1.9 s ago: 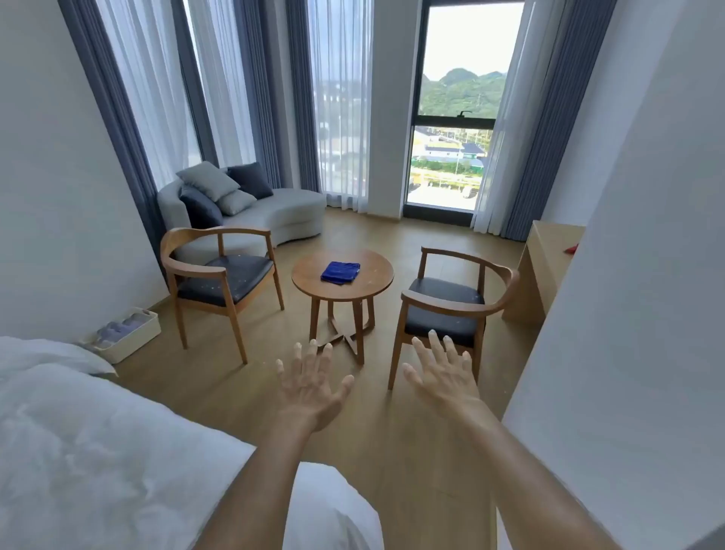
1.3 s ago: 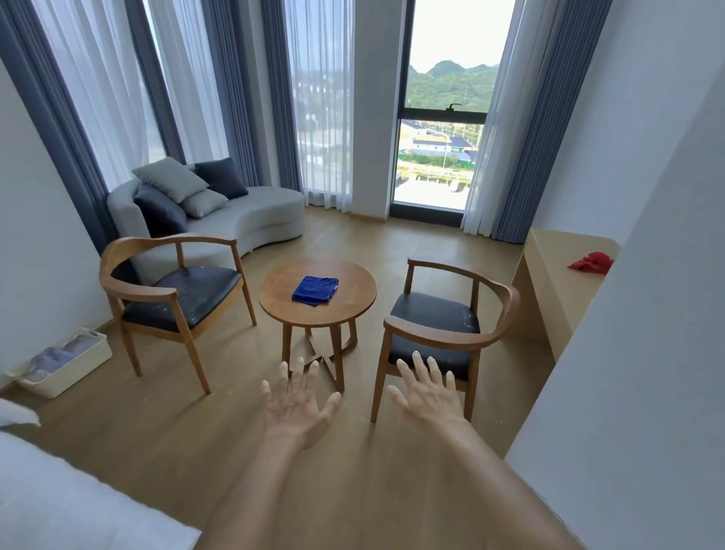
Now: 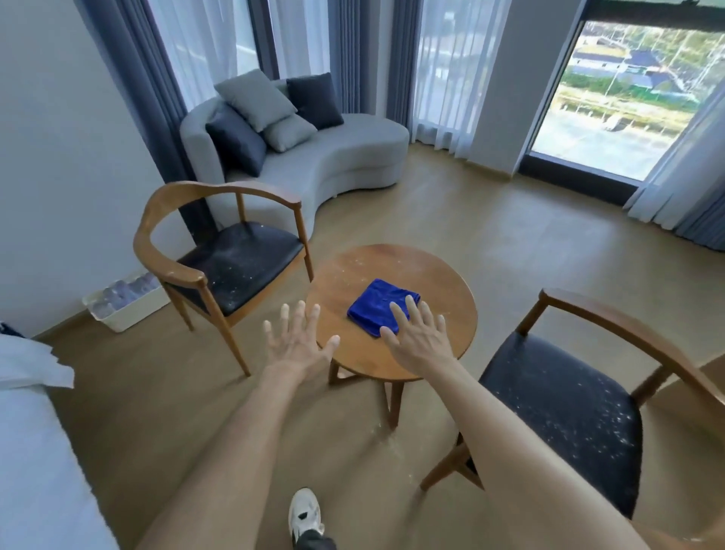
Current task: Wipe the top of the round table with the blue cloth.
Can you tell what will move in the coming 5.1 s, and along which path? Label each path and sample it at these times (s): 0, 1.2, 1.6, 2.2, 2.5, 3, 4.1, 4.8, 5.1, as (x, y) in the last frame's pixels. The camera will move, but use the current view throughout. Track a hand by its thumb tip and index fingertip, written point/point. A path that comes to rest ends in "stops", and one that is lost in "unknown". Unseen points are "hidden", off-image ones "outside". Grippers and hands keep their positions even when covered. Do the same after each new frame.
blue cloth: (382, 307) (382, 307) (381, 314) (376, 321) (374, 320) (391, 332) (471, 352) (450, 356) (408, 318)
left hand: (335, 331)/(314, 298) (376, 288)/(376, 274) (378, 287)/(386, 274) (350, 306)/(355, 303) (353, 283)/(354, 288) (368, 290)/(371, 292) (386, 302)/(388, 296) (384, 305)/(388, 296) (382, 307)/(388, 296)
right hand: (384, 324)/(395, 299) (399, 291)/(410, 285) (400, 296)/(407, 283) (381, 318)/(382, 314) (362, 318)/(360, 302) (378, 308)/(394, 301) (465, 328)/(481, 327) (449, 327)/(466, 332) (399, 302)/(407, 292)

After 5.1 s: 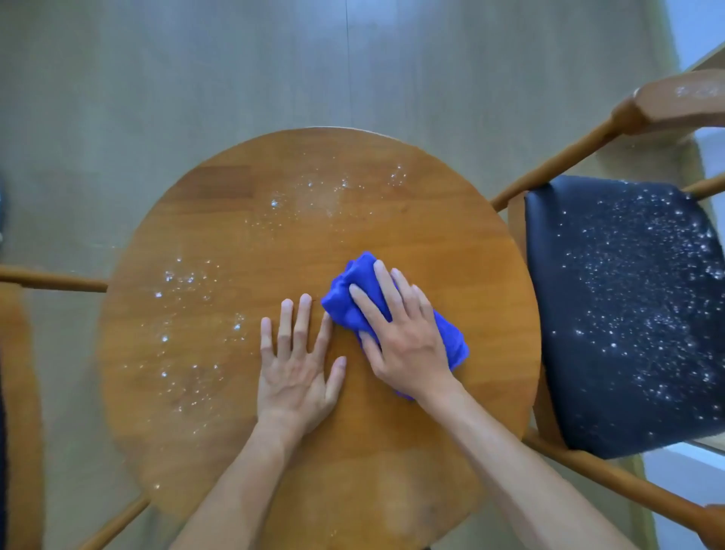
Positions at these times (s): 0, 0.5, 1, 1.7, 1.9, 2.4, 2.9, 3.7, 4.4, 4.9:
blue cloth: (393, 325) (351, 260) (370, 242) (178, 236) (359, 209) (128, 275) (279, 283) (163, 371) (145, 363) (341, 330)
left hand: (338, 357)/(323, 311) (328, 345)/(313, 307) (407, 237)/(395, 186) (195, 212)/(157, 180) (388, 199)/(384, 153) (135, 255)/(105, 221) (297, 280)/(302, 237) (180, 354)/(175, 317) (161, 351)/(156, 313) (371, 337)/(383, 306)
right hand: (367, 325)/(365, 287) (327, 250)/(339, 210) (430, 275)/(436, 246) (436, 277)/(448, 249) stops

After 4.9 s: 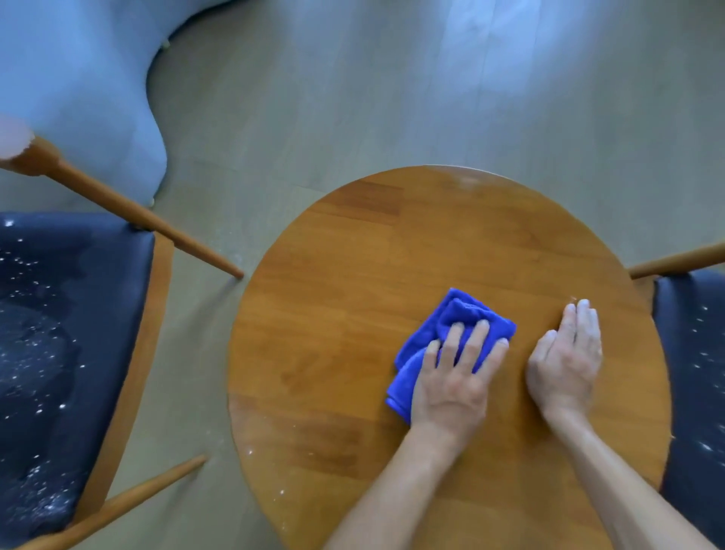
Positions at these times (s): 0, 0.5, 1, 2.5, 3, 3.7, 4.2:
blue cloth: (450, 357) (346, 340) (484, 351) (576, 503) (260, 466) (351, 478) (524, 462)
left hand: (483, 373)/(501, 346) (377, 331)/(366, 297) (346, 324)/(328, 284) (318, 364)/(307, 307) (314, 343)/(311, 305) (318, 391)/(311, 306) (313, 390)/(310, 304)
right hand: (555, 336)/(575, 313) (529, 331)/(552, 301) (452, 361)/(455, 327) (545, 493)/(588, 474) (231, 474)/(240, 426) (324, 466)/(351, 430) (500, 426)/(546, 422)

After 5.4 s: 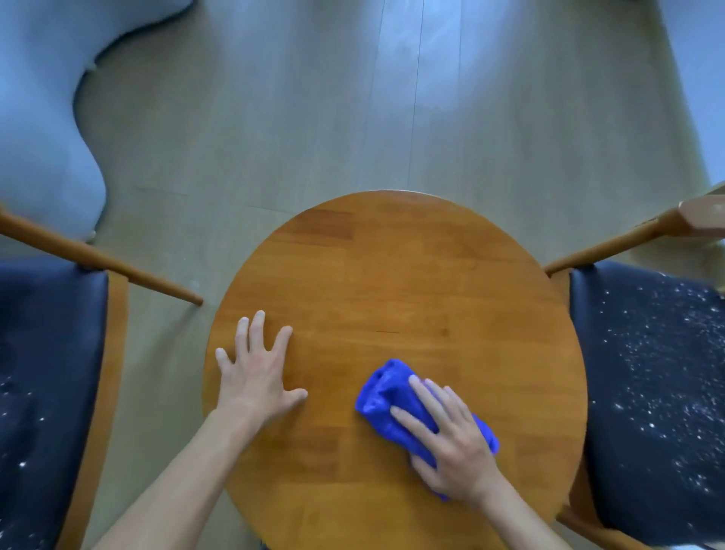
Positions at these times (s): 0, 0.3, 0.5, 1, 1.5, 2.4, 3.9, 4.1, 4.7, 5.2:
blue cloth: (423, 425) (503, 308) (405, 237) (490, 273) (428, 280) (469, 355) (359, 362) (223, 338) (236, 328) outside
left hand: (311, 388)/(287, 318) (341, 380)/(312, 303) (341, 380)/(312, 303) (343, 381)/(313, 303) (345, 380)/(314, 303) (342, 378)/(314, 305) (386, 388)/(394, 344) (246, 340)/(240, 300) (260, 330)/(262, 292) outside
right hand: (415, 442)/(395, 402) (482, 293)/(511, 278) (380, 225)/(408, 202) (468, 277)/(481, 250) (403, 266)/(433, 250) (445, 336)/(475, 323) (427, 364)/(438, 335) (427, 364)/(437, 334) (426, 365)/(436, 335) (453, 385)/(450, 353)

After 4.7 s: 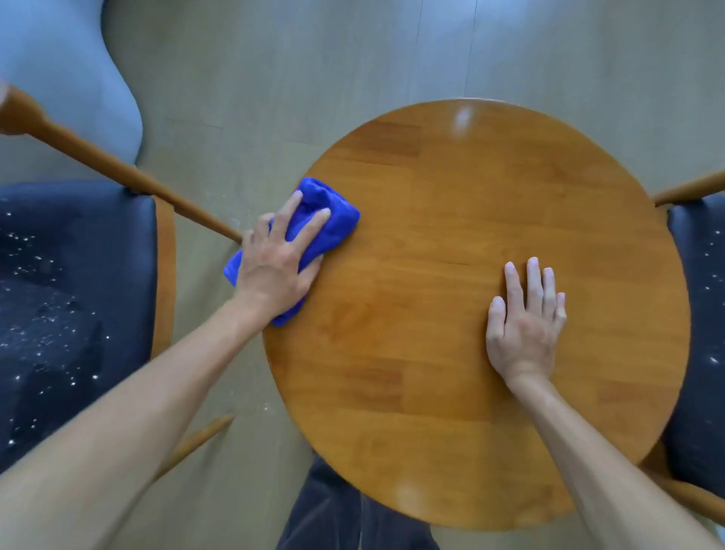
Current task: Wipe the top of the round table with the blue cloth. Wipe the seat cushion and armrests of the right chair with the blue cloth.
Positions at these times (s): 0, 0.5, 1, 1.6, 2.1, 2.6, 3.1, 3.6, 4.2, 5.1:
blue cloth: (292, 249) (487, 485) (429, 407) (473, 468) (513, 375) (556, 351) (644, 482) outside outside outside
left hand: (317, 253)/(319, 210) (495, 497)/(529, 492) (472, 416)/(455, 370) (383, 362)/(361, 318) (382, 359)/(361, 314) (383, 358)/(361, 316) (391, 377)/(376, 336) (621, 538)/(581, 441) outside outside
right hand: (502, 297)/(512, 266) (535, 318)/(531, 285) (556, 399)/(552, 358) (440, 470)/(435, 430) (476, 349)/(510, 313) (531, 320)/(566, 295) (638, 444)/(666, 410) outside outside outside

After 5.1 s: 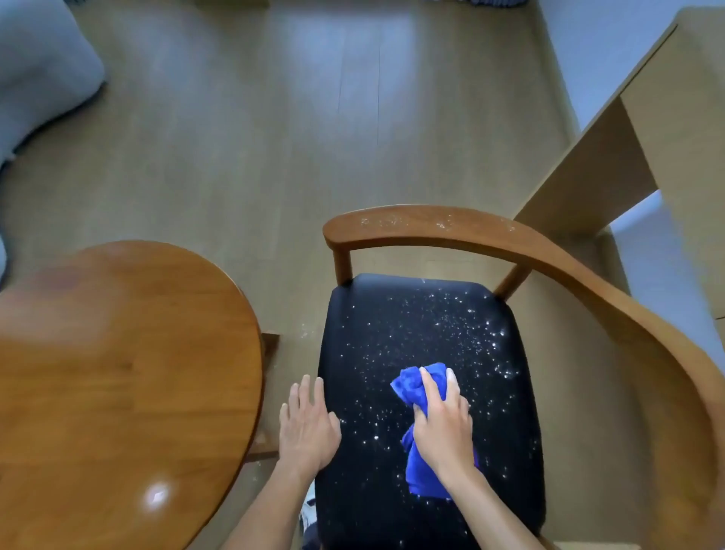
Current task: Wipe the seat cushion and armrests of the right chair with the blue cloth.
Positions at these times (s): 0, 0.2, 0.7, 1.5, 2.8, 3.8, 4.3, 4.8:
blue cloth: (432, 429) (374, 362) (352, 325) (455, 326) (440, 328) (432, 359) (436, 353) (426, 374)
left hand: (330, 404)/(316, 371) (326, 372)/(313, 345) (323, 336)/(312, 317) (358, 342)/(354, 315) (379, 341)/(374, 308) (376, 339)/(375, 308) (374, 342)/(374, 311) (369, 338)/(372, 309)
right hand: (420, 400)/(423, 364) (366, 342)/(374, 311) (340, 326)/(340, 310) (445, 315)/(459, 298) (422, 339)/(417, 315) (412, 377)/(416, 349) (425, 351)/(430, 321) (426, 367)/(408, 347)

